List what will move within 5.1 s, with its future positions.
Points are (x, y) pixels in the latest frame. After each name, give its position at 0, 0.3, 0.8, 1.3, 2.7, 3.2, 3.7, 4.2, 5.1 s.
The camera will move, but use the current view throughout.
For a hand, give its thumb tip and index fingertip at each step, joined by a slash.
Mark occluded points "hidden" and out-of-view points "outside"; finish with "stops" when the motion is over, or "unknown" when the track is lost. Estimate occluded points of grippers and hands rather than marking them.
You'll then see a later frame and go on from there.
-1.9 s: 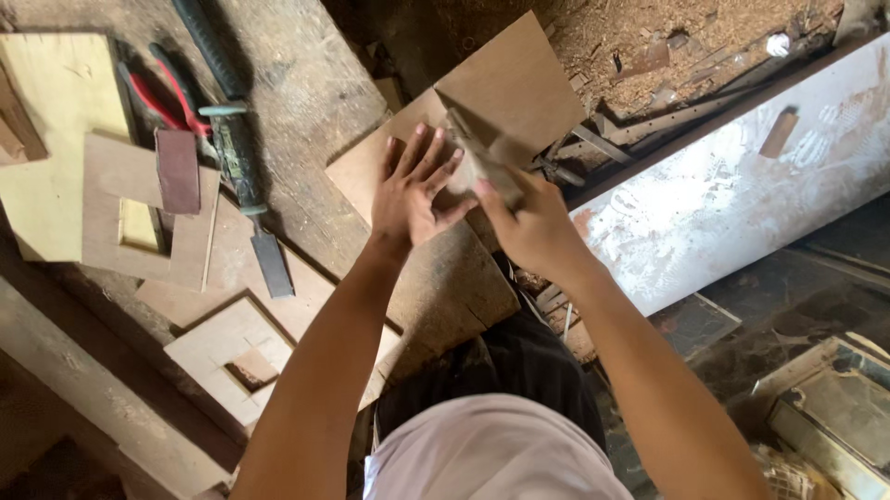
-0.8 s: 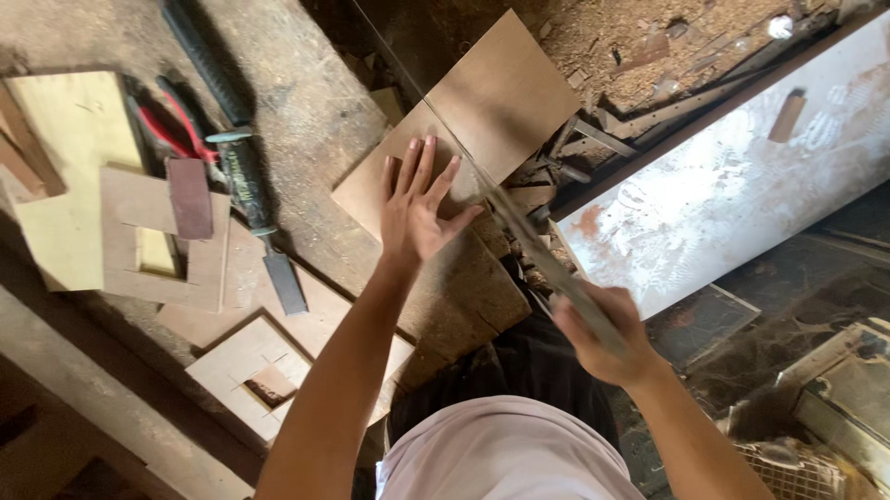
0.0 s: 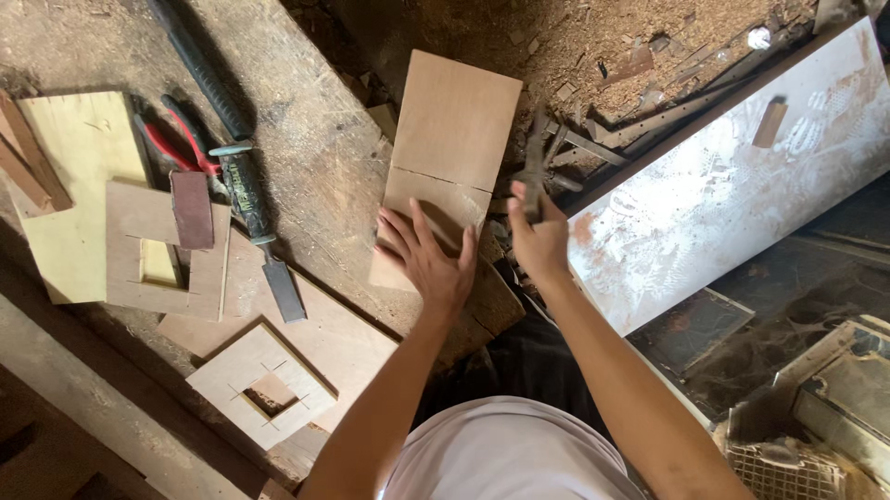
rectangular plywood board: (445, 169) (449, 170) (475, 186) (507, 222) (464, 167) (465, 157) (462, 145) stops
hand saw with wooden handle: (535, 156) (519, 184) (550, 171) (504, 171) (487, 175) (479, 189) (465, 176) (459, 171) (452, 165)
left hand: (471, 226)/(409, 198) (489, 245)/(432, 209) (443, 212)/(398, 182) (458, 255)/(455, 165) (445, 183)/(395, 152) (439, 173)/(413, 141) (469, 236)/(431, 161) (471, 228)/(432, 159) (472, 228)/(443, 166)
right hand: (510, 201)/(512, 185) (499, 201)/(505, 196) (540, 201)/(549, 201) (525, 196)/(544, 193) (541, 267)/(526, 257) (532, 273)/(519, 265) (516, 260)/(506, 253) (512, 244)/(501, 240) (488, 233)/(485, 228)

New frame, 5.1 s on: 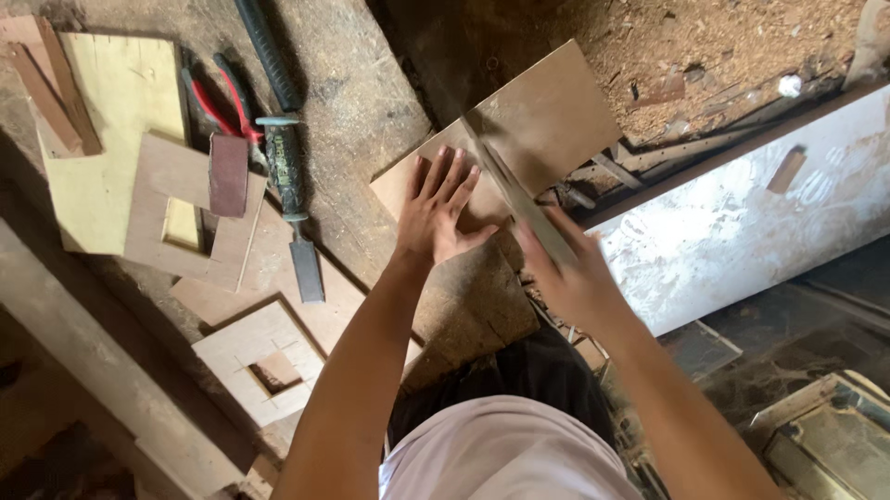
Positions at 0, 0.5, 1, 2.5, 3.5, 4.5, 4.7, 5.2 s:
hand saw with wooden handle: (498, 167) (486, 143) (487, 168) (490, 143) (518, 204) (527, 221) (532, 217) (545, 247)
right hand: (525, 240)/(520, 235) (509, 200)/(499, 185) (522, 255)/(518, 240) (514, 208)/(506, 201) (535, 270)/(534, 262) (565, 314)/(564, 312) (564, 299)/(557, 291) (589, 342)/(583, 336)

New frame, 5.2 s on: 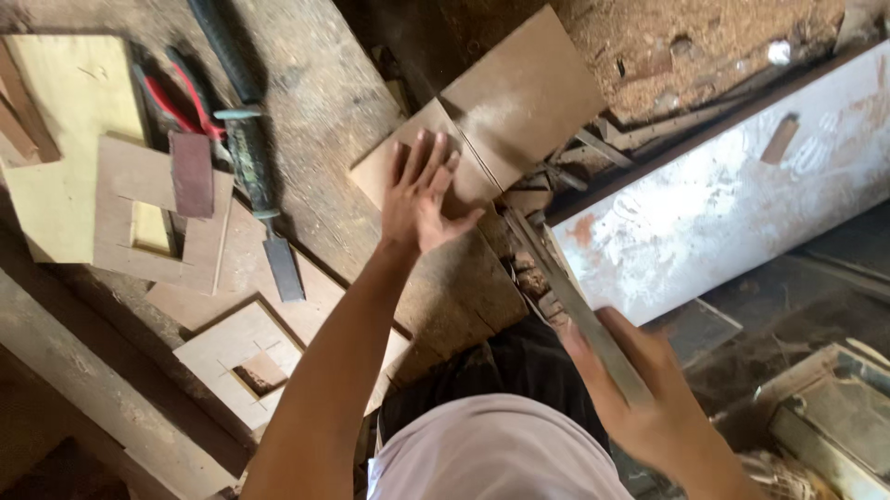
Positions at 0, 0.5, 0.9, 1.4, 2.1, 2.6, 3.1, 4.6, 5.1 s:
rectangular plywood board: (481, 128) (480, 128) (483, 125) (484, 131) (491, 164) (494, 162) (493, 160) (488, 153) (502, 164)
hand saw with wooden handle: (526, 233) (473, 137) (476, 138) (462, 139) (480, 163) (478, 161) (479, 162) (479, 158) (493, 153)
left hand: (479, 211)/(452, 144) (482, 216)/(456, 146) (481, 212)/(457, 145) (484, 203)/(443, 134) (482, 208)/(454, 152) (483, 210)/(464, 161) (475, 202)/(445, 155) (464, 223)/(462, 192) (470, 246)/(481, 192)
right hand: (573, 327)/(568, 322) (504, 215)/(496, 201) (515, 207)/(509, 180) (473, 215)/(488, 234) (516, 235)/(509, 231) (509, 241)/(506, 245) (511, 239)/(509, 246) (506, 225)/(511, 231) (523, 223)/(518, 217)

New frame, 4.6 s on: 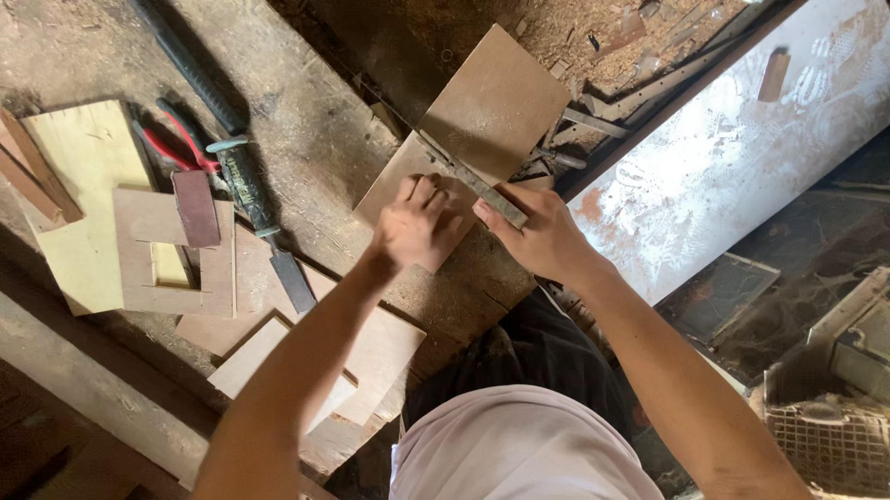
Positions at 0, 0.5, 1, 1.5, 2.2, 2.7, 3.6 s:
hand saw with wooden handle: (442, 154) (454, 146) (447, 149) (489, 206) (492, 206) (503, 227) (440, 166)
left hand: (455, 222)/(448, 192) (462, 242)/(459, 188) (468, 241)/(446, 188) stops
right hand: (480, 212)/(489, 218) (495, 207)/(493, 203) (483, 201)/(481, 198) (529, 266)/(524, 265) (534, 273)/(527, 260) (559, 307)/(547, 292) (458, 215)/(461, 190)

